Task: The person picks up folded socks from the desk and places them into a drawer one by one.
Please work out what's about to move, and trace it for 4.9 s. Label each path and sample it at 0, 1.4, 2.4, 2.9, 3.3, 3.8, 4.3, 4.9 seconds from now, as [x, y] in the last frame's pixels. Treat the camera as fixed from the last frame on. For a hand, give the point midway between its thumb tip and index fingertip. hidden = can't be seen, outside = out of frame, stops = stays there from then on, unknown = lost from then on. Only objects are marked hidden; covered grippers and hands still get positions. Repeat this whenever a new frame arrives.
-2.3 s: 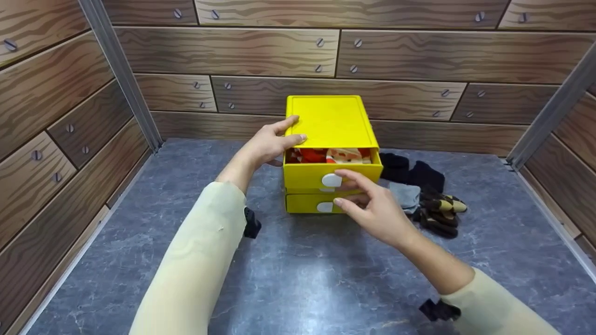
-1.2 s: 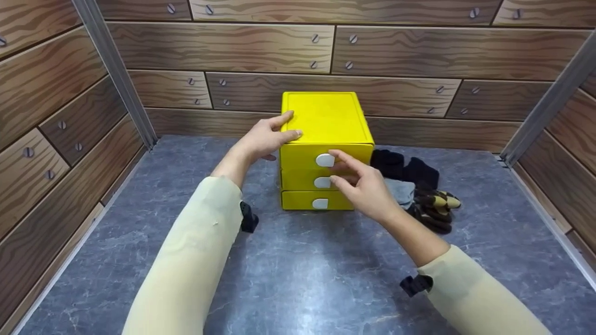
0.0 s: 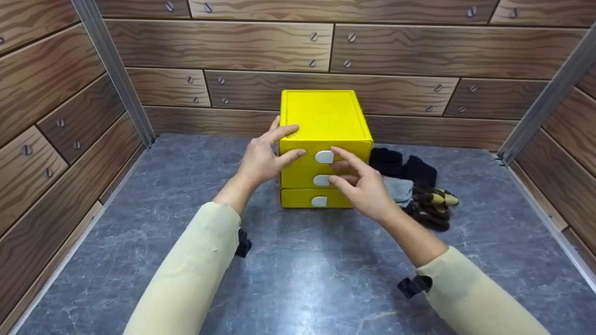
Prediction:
yellow drawer with white handle: [323, 179] [322, 178] [324, 202] [327, 211] stops
right hand: [338, 168] [332, 188] [333, 221] [336, 231] [336, 236] [350, 232] [431, 177] [448, 173]

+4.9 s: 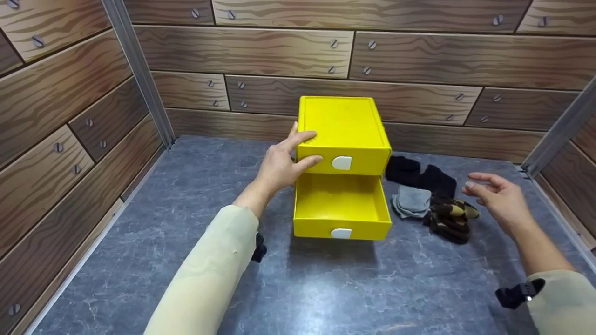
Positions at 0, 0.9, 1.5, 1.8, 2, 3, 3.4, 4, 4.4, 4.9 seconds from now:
brown and yellow argyle socks: [452, 219] [449, 220] [451, 221] [452, 223] [455, 221] [421, 191] [381, 191] [334, 195] [324, 198] [317, 204]
right hand: [469, 184] [459, 210] [460, 215] [464, 216] [469, 213] [439, 190] [393, 190] [348, 194] [336, 199] [330, 208]

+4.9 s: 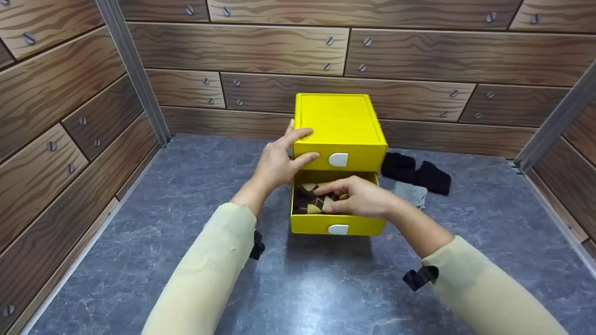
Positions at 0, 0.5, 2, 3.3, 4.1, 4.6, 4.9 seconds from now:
right hand: [327, 204] [326, 203] [429, 169] [424, 185] [418, 193] stops

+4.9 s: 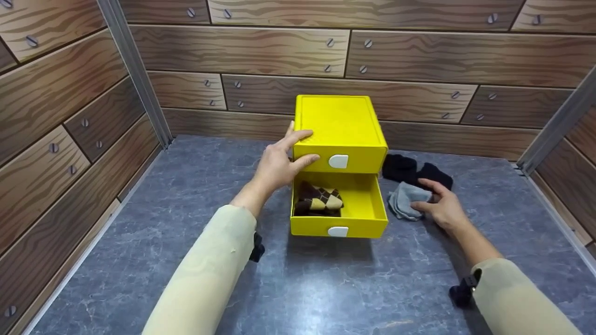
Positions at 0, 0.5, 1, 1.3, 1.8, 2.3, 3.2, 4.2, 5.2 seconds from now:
folded gray socks: [409, 201] [414, 194] [410, 181] [396, 185] [368, 194] [360, 196] stops
right hand: [420, 195] [433, 195] [422, 183] [408, 186] [380, 197] [369, 199] [366, 206] [369, 204] [369, 224]

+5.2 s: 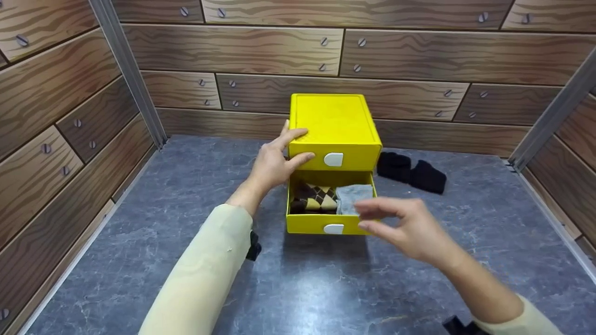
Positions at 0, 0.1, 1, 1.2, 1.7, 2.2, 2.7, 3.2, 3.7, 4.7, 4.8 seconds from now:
yellow drawer with white handle: [333, 220] [333, 220] [333, 220] [334, 219] [332, 208] [331, 193] [331, 184] stops
right hand: [364, 220] [359, 227] [342, 237] [341, 236] [339, 225] [338, 207] [338, 196] [337, 193] [338, 195] [343, 209] [342, 209]

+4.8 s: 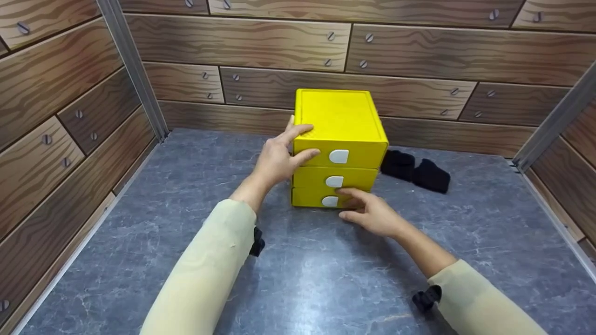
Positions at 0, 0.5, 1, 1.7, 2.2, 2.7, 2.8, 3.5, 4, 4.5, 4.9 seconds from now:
yellow drawer with white handle: [331, 198] [330, 199] [329, 202] [330, 216] [331, 225] [331, 232] [331, 234] [332, 242] stops
right hand: [345, 206] [341, 208] [342, 211] [342, 230] [342, 241] [343, 251] [343, 253] [344, 264] [345, 265] [371, 247] [432, 178]

